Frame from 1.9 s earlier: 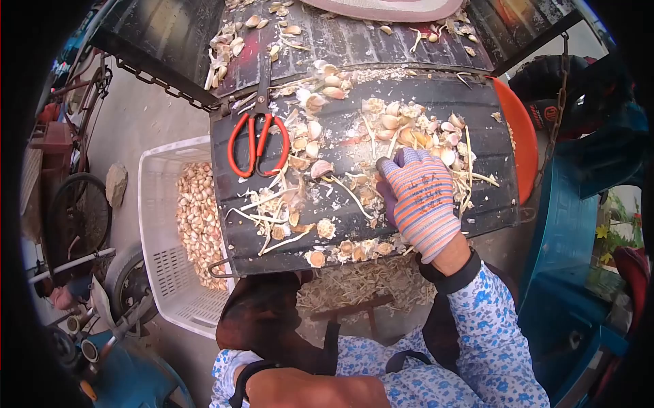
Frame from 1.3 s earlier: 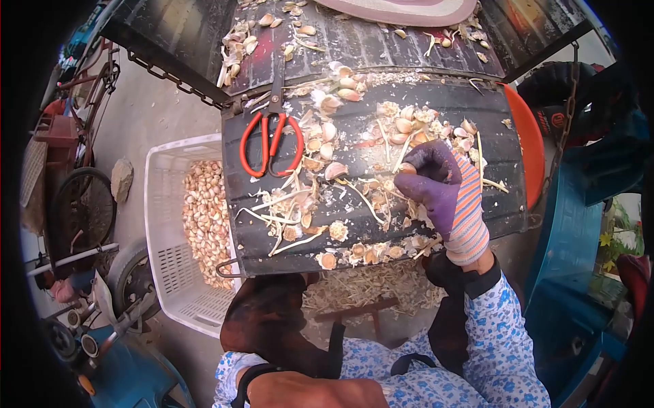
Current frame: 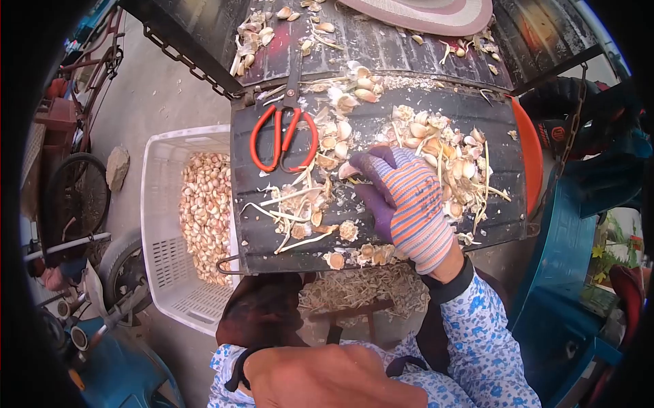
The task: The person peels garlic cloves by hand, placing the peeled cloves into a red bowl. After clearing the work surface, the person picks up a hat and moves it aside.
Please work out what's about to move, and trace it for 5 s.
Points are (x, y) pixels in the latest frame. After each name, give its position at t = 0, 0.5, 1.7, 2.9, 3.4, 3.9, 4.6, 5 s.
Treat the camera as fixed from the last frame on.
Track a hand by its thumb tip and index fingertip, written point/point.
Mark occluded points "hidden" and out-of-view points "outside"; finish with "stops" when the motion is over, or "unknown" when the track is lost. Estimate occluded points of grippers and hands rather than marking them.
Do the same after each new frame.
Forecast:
small tan garlic clove: hidden hidden (393, 238) (379, 235) (353, 237) (375, 243) hidden hidden
pinkish garlic clove: (347, 169) hidden (398, 212) (384, 209) (356, 218) (378, 228) (395, 256) (373, 263)
cream garlic clove: hidden hidden hidden (441, 203) (423, 208) (405, 212) (422, 230) (396, 235)
left hand: outside outside (401, 201)/(409, 207) (378, 194)/(393, 194) (362, 192)/(372, 196) (391, 201)/(394, 200) (419, 237)/(425, 227) outside
right hand: (366, 187)/(361, 163) (360, 189)/(356, 170) (450, 229)/(443, 216) (447, 181)/(450, 174) (427, 201)/(432, 188) (411, 229)/(413, 199) (441, 189)/(431, 181) (389, 215)/(389, 199)

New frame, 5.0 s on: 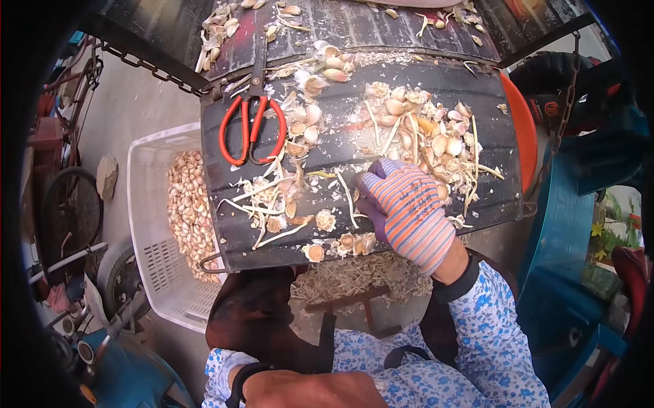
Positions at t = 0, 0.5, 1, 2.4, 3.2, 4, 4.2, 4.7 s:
pinkish garlic clove: (352, 259) (307, 270) hidden hidden hidden hidden hidden hidden
cream garlic clove: (365, 227) (315, 238) (339, 209) hidden hidden hidden hidden hidden
pile of garlic cloves and skins: (421, 131) (421, 131) (421, 131) (421, 131) (405, 144) (414, 128) stops
left hand: outside (297, 236)/(319, 211) (367, 205)/(363, 195) (186, 173)/(163, 141) (362, 137)/(349, 105) (366, 206)/(368, 202) (366, 203)/(368, 192) (373, 192)/(373, 177)
right hand: (367, 202)/(365, 184) (368, 192)/(361, 180) (380, 197)/(374, 179) (447, 212)/(443, 196) (445, 146)/(451, 127) (385, 204)/(386, 185) (390, 204)/(384, 182) (399, 200)/(393, 181)

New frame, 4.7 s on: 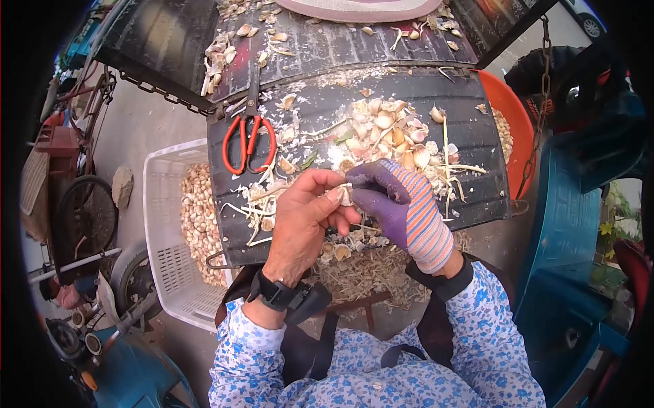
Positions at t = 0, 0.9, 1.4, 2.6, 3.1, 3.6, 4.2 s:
white garlic clove: (344, 194) (344, 200) hidden hidden hidden (298, 197) hidden
plump white garlic clove: hidden hidden hidden hidden hidden (311, 196) (295, 201)
left hand: (339, 191)/(341, 179) (345, 205)/(343, 195) (346, 214)/(349, 205) (294, 191)/(299, 188) (283, 192)/(286, 188) (282, 170)/(313, 182) (279, 175)/(303, 182)
right hand: (360, 196)/(357, 180) (354, 189)/(356, 176) (359, 203)/(362, 190) (341, 203)/(336, 182) (329, 203)/(325, 184) (354, 144)/(350, 128) (378, 143)/(369, 129)

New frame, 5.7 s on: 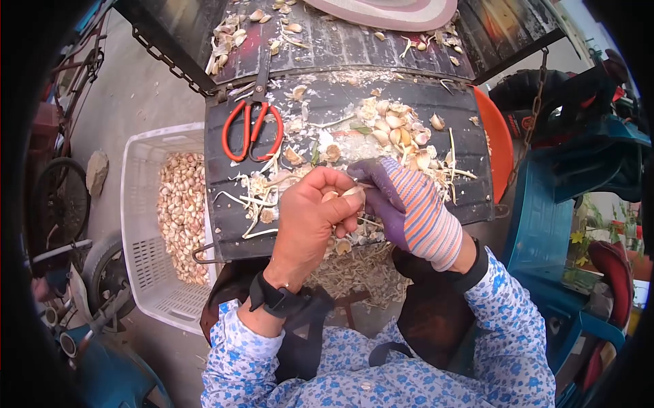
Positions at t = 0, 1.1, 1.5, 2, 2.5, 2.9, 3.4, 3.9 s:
plump white garlic clove: (353, 194) (341, 182) (324, 180) hidden hidden hidden hidden hidden
pale garlic clove: hidden hidden (364, 154) (324, 184) (325, 191) (316, 201) (327, 210) hidden
brownish garlic clove: hidden hidden hidden hidden hidden hidden (338, 173) (348, 184)
left hand: (356, 194)/(351, 187) (331, 172)/(335, 165) (349, 176)/(348, 153) (313, 171)/(323, 171) (318, 169)/(322, 173) (313, 174)/(318, 178) (332, 183)/(336, 176) (345, 189)/(344, 184)
right hand: (369, 195)/(359, 172) (388, 121)/(384, 102) (370, 170)/(369, 154) (392, 136)/(391, 121) (381, 147)/(370, 133) (382, 152)/(379, 138) (345, 182)/(350, 170) (353, 196)/(346, 161)

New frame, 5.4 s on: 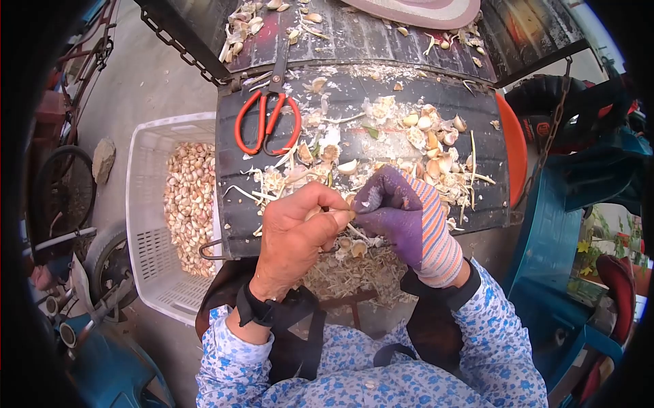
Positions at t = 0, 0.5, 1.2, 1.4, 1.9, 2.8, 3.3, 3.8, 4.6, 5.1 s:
brownish garlic clove: (347, 215) (387, 381) hidden hidden hidden hidden hidden hidden hidden hidden
ivory garlic clove: (347, 167) (347, 167) (366, 184) (372, 190) (392, 208) (415, 210) (425, 211) (390, 182) hidden hidden
beige garlic clove: hidden hidden hidden hidden hidden hidden hidden hidden (468, 164) (439, 165)
left hand: (342, 216)/(345, 214) (362, 372)/(368, 367) outside outside (115, 238)/(96, 231) (428, 227)/(429, 228) (413, 202)/(413, 199) (383, 179)/(390, 169) outside (444, 188)/(438, 191)
right hand: (364, 214)/(368, 203) (374, 169)/(372, 151) (344, 187)/(341, 162) (337, 184)/(345, 170) (393, 219)/(407, 212) (431, 248)/(444, 238) (457, 195)/(450, 187) (424, 125)/(421, 114) (475, 154)/(475, 154) (449, 195)/(454, 184)

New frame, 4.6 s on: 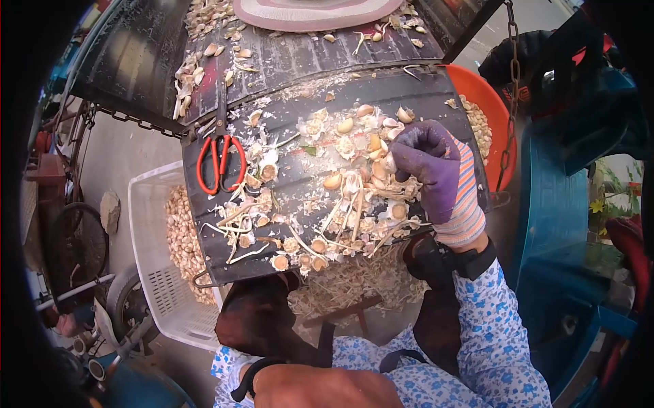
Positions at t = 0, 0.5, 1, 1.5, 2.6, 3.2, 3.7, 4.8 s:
ivory garlic clove: hidden hidden (291, 193) (271, 208) hidden hidden hidden hidden
beige garlic clove: (391, 160) (353, 172) (313, 184) (289, 199) hidden (318, 208) (328, 195) hidden
left hand: outside (367, 193)/(368, 196) (313, 186)/(311, 168) (289, 202)/(286, 187) (301, 184)/(303, 178) (287, 180)/(318, 190) (298, 173)/(336, 173) (327, 203)/(326, 197)
right hand: (397, 148)/(400, 147) (376, 199)/(384, 185) (353, 184)/(356, 177) (341, 126)/(343, 118) (358, 120)/(356, 107) (402, 119)/(407, 105) (366, 141)/(363, 137) (326, 190)/(329, 175)

